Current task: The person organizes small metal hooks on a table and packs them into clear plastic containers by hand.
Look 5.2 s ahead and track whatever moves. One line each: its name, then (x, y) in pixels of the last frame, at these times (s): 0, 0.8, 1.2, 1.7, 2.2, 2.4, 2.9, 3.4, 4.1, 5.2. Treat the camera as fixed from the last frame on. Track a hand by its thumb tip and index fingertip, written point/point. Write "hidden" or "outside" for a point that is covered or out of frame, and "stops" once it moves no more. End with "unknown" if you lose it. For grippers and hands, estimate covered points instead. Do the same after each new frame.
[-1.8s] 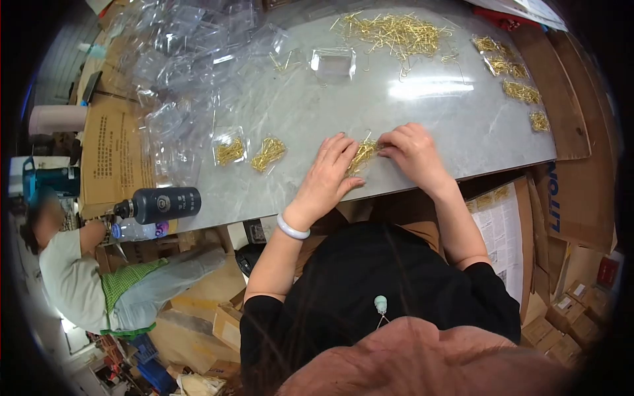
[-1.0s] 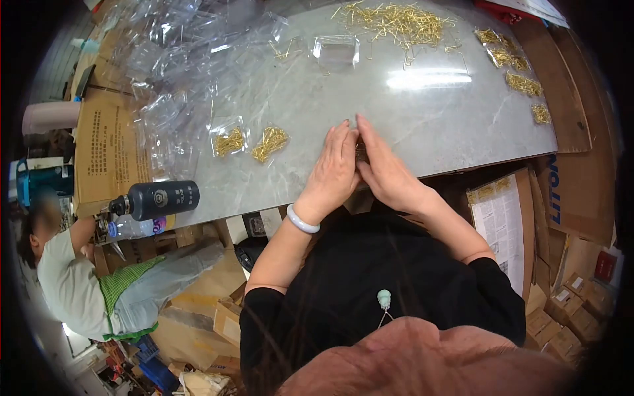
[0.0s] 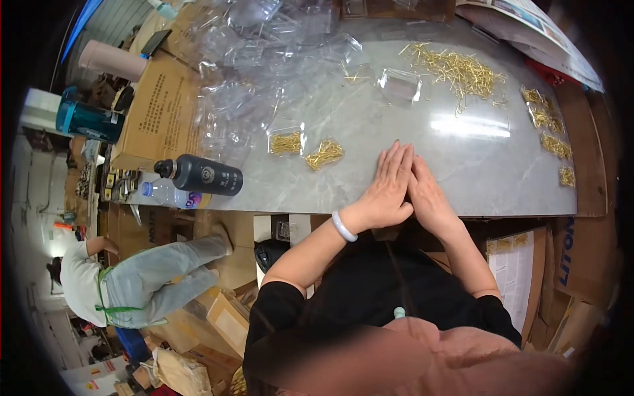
clear plastic tray: (354, 73) (338, 80) (393, 147) (407, 205) (405, 211) (402, 210) (406, 211) (407, 209) (407, 208) (360, 241)
left hand: (405, 199)/(409, 146) (330, 89)/(338, 82) (369, 169)/(388, 151) (393, 196)/(403, 179) (390, 200)/(402, 188) (390, 199)/(401, 188) (392, 203)/(402, 191) (388, 200)/(400, 187) (385, 200)/(402, 194) (339, 232)/(350, 226)
right hand: (408, 187)/(401, 159) (418, 178)/(416, 158) (418, 144)/(412, 129) (425, 195)/(423, 166) (428, 207)/(428, 196) (425, 212)/(417, 201) (426, 229)/(420, 221) (430, 232)/(432, 219) (394, 242)/(395, 230) (430, 185)/(425, 156)

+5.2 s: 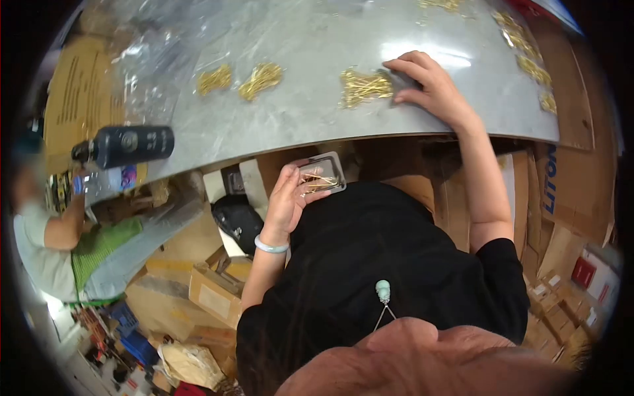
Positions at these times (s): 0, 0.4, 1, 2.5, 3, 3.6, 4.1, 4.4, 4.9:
bunch of gold hooks: (366, 87) (366, 87) (366, 87) (344, 165) (362, 168) (360, 128) (352, 95) (352, 93) (352, 102)
clear plastic tray: (321, 176) (343, 176) (356, 169) (346, 165) (364, 168) (363, 129) (355, 98) (354, 95) (353, 104)
left hand: (294, 170)/(307, 160) (320, 164)/(332, 156) (337, 157)/(348, 148) (340, 170)/(348, 144) (325, 155)/(353, 152) (335, 119)/(350, 113) (355, 110)/(315, 75) (360, 111)/(329, 73) (360, 128)/(326, 75)
right hand: (397, 97)/(387, 64) (420, 70)/(421, 54) (444, 62)/(443, 50) (364, 178)/(347, 158) (398, 175)/(398, 152) (385, 119)/(385, 112) (388, 84)/(386, 73) (371, 106)/(368, 75) (361, 111)/(366, 86)

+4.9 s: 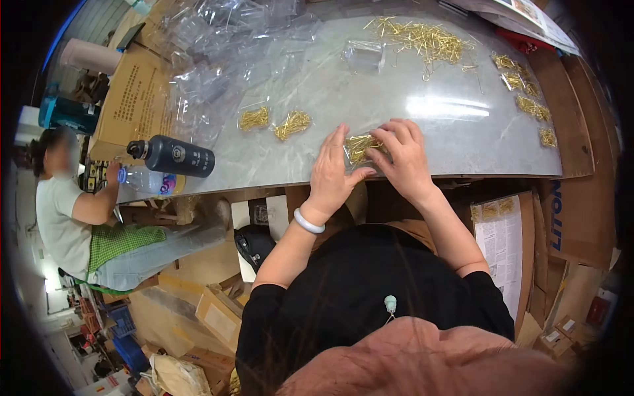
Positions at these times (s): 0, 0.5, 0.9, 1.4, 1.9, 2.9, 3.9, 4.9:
bunch of gold hooks: (363, 148) (357, 150) (357, 143) (364, 143) (369, 145) (374, 139) stops
clear plastic tray: (364, 149) (358, 154) (359, 147) (369, 147) (372, 150) (374, 142) (376, 138) (379, 136)
left hand: (369, 170)/(343, 125) (363, 169)/(336, 123) (361, 166)/(335, 122) (374, 168)/(351, 130) (375, 167)/(360, 133) (363, 164)/(368, 135) (355, 157)/(344, 123) (380, 160)/(348, 104)
right hand: (370, 156)/(374, 135) (362, 163)/(362, 153) (363, 174)/(364, 167) (399, 135)/(400, 126) (381, 162)/(378, 155) (383, 145)/(381, 136) (380, 152)/(372, 128) (388, 139)/(382, 123)

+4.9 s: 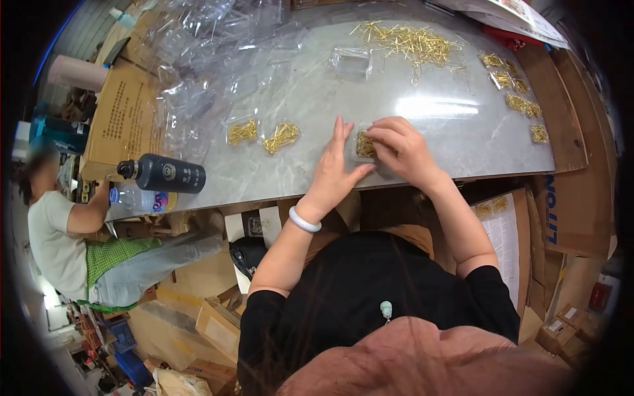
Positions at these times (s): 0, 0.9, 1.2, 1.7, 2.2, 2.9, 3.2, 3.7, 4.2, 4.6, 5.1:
bunch of gold hooks: (368, 146) (370, 142) (373, 145) (375, 143) (375, 144) (304, 98) stops
clear plastic tray: (369, 146) (372, 146) (375, 147) (376, 145) (376, 145) (304, 98) stops
small teal spray bottle: (126, 20) (126, 20) (126, 20) (126, 20) (126, 20) (126, 20) (126, 20) (120, 18) (123, 15) outside (349, 91)
small clear bottle cap: (115, 13) (115, 13) (115, 13) (115, 13) (115, 13) (115, 13) (115, 13) (113, 12) (118, 9) outside (327, 67)
left hand: (371, 169)/(336, 114) (354, 146)/(341, 117) (354, 147)/(342, 119) (354, 149)/(343, 122) (354, 149)/(357, 134) (289, 146)/(277, 130) (192, 57)/(186, 53) (127, 13)/(112, 20) (128, 12)/(114, 18) outside (362, 99)/(341, 77)
right hand: (378, 148)/(371, 132) (371, 132)/(370, 127) (374, 132)/(374, 127) (379, 114)/(379, 111) (395, 140)/(393, 133) (345, 83)/(347, 84) (335, 75)/(333, 74) (331, 87)/(330, 83) (328, 95)/(329, 87) (330, 90)/(331, 80) (335, 116)/(360, 55)

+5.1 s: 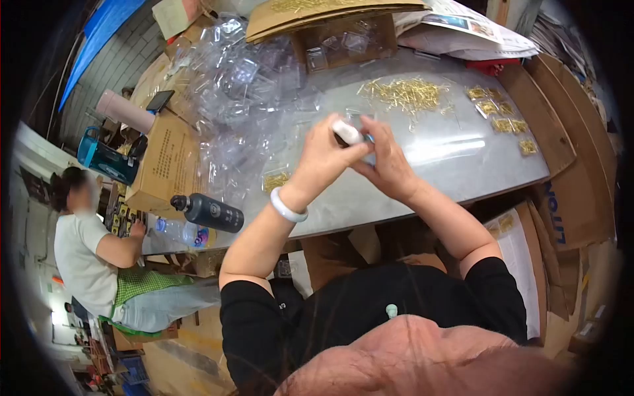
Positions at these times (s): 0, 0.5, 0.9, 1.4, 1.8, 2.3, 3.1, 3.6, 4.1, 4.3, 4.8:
small teal spray bottle: (359, 144) (416, 222) (409, 234) (407, 247) (411, 251) (414, 251) (410, 252) hidden hidden hidden hidden
small clear bottle cap: (342, 129) (388, 189) hidden hidden hidden hidden hidden hidden hidden hidden hidden
left hand: (368, 149)/(352, 134) (370, 180)/(369, 178) (406, 247)/(402, 233) (395, 237)/(410, 239) (402, 238)/(410, 246) (408, 236)/(414, 244) (411, 231)/(411, 238) (390, 241)/(386, 238) (325, 197)/(322, 202) stops
right hand: (350, 163)/(362, 118) (406, 234)/(414, 195) (411, 229)/(413, 213) (412, 247)/(412, 229) (438, 241)/(409, 236) (445, 250)/(411, 238) (405, 267)/(414, 235) (433, 231)/(427, 231) (425, 242)/(421, 252) (425, 240)/(419, 250) (414, 249)/(413, 252)

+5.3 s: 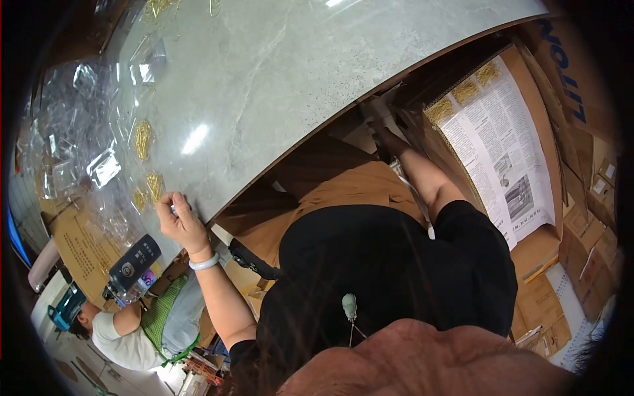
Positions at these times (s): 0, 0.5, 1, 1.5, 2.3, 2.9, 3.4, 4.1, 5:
small teal spray bottle: hidden hidden hidden (288, 180) (296, 152) (295, 147) (295, 143) hidden hidden
right hand: (369, 122)/(367, 122) (375, 128)/(381, 131) (371, 119)/(384, 113) (272, 173)/(285, 166) (273, 122)/(276, 133) (271, 118)/(276, 128) (270, 117)/(276, 126) (243, 125)/(256, 122) (232, 133)/(244, 125)

